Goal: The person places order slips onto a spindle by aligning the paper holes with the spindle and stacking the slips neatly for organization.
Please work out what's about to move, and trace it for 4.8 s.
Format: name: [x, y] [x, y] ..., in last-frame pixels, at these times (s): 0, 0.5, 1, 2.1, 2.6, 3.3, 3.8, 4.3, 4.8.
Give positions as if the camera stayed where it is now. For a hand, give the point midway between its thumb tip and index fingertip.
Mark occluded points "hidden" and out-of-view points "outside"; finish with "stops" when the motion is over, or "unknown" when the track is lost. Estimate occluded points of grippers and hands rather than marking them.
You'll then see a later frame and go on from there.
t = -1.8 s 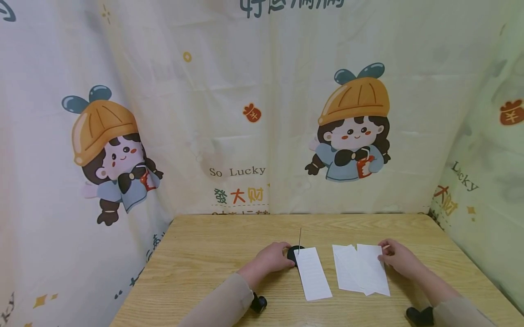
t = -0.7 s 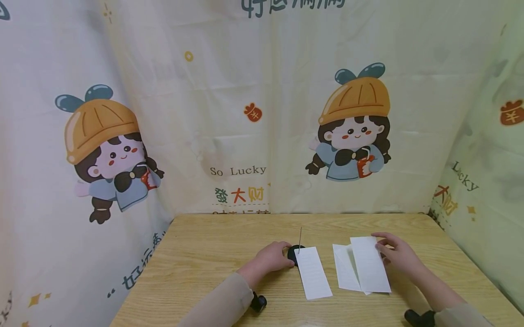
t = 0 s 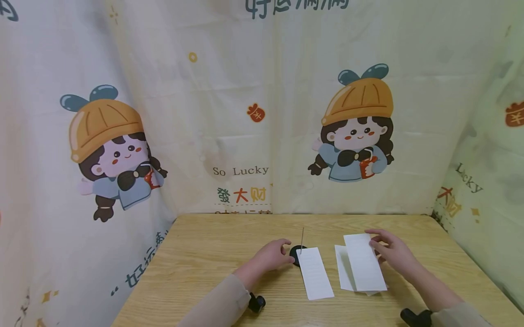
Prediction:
white paper order slip: [365, 263] [354, 261] [342, 255] [325, 249] [320, 249] [317, 249] stops
left hand: [293, 255] [294, 249] [295, 241] [299, 232] [301, 230] stops
right hand: [370, 240] [358, 237] [348, 231] [332, 226] [327, 225] [324, 226] stops

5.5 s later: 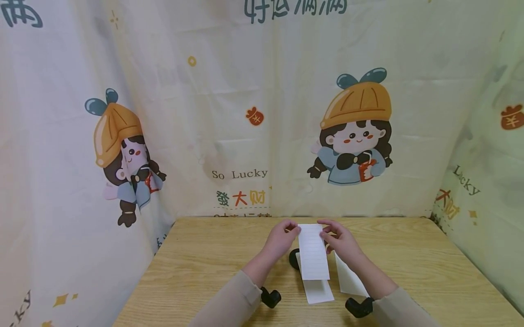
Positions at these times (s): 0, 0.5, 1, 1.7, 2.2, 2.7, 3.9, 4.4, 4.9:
white paper order slip: [313, 252] [313, 252] [314, 252] [314, 254] [316, 257] [315, 264] [315, 276] stops
left hand: [301, 230] [301, 231] [300, 232] [300, 234] [300, 239] [299, 246] [298, 260] stops
right hand: [320, 230] [320, 231] [319, 231] [319, 233] [319, 235] [317, 242] [316, 258] [317, 258] [330, 255]

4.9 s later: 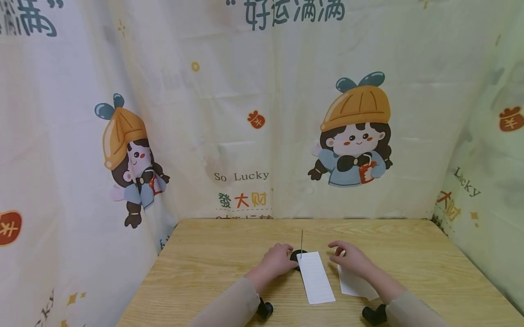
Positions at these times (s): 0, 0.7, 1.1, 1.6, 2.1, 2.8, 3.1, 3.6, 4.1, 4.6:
white paper order slip: [364, 284] [364, 284] [364, 284] [363, 275] [365, 275] [366, 279] [366, 279] [366, 275] [362, 274] [355, 274]
right hand: [331, 256] [357, 258] [356, 258] [355, 260] [355, 260] [358, 261] [361, 257] [364, 253] [364, 249] [358, 246]

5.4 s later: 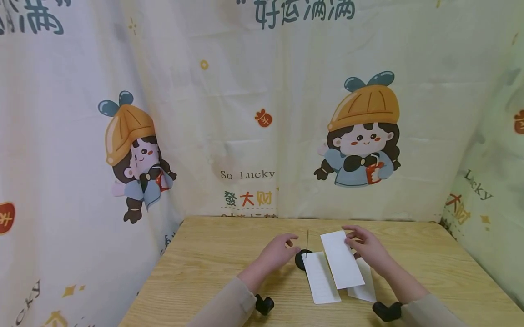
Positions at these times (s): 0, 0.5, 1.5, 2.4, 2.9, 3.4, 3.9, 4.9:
white paper order slip: [342, 260] [334, 250] [322, 252] stops
left hand: [301, 246] [304, 237] [311, 235] [309, 234] stops
right hand: [345, 236] [339, 227] [329, 229] stops

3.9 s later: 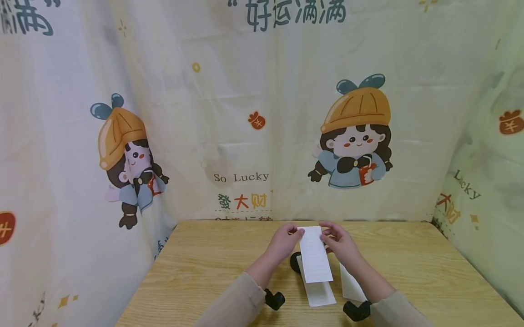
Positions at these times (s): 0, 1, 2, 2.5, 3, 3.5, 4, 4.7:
white paper order slip: [314, 253] [313, 254] [314, 260] [313, 265] [314, 271] [315, 277] stops
left hand: [302, 235] [300, 235] [300, 241] [300, 247] [300, 253] [299, 260] [299, 264] [297, 265]
right hand: [321, 232] [321, 233] [320, 239] [318, 244] [318, 249] [317, 256] [317, 259] [318, 262]

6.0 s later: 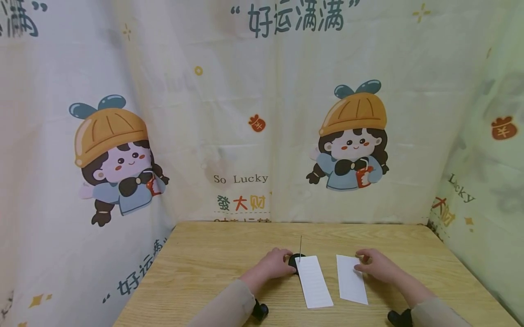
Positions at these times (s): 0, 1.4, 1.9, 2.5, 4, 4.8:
white paper order slip: [351, 279] [353, 278] [349, 272] [346, 268] [320, 255] [313, 259]
left hand: [294, 266] [295, 265] [294, 265] [293, 263] [297, 240] [301, 238]
right hand: [357, 264] [358, 262] [356, 257] [352, 250] [326, 232] [317, 234]

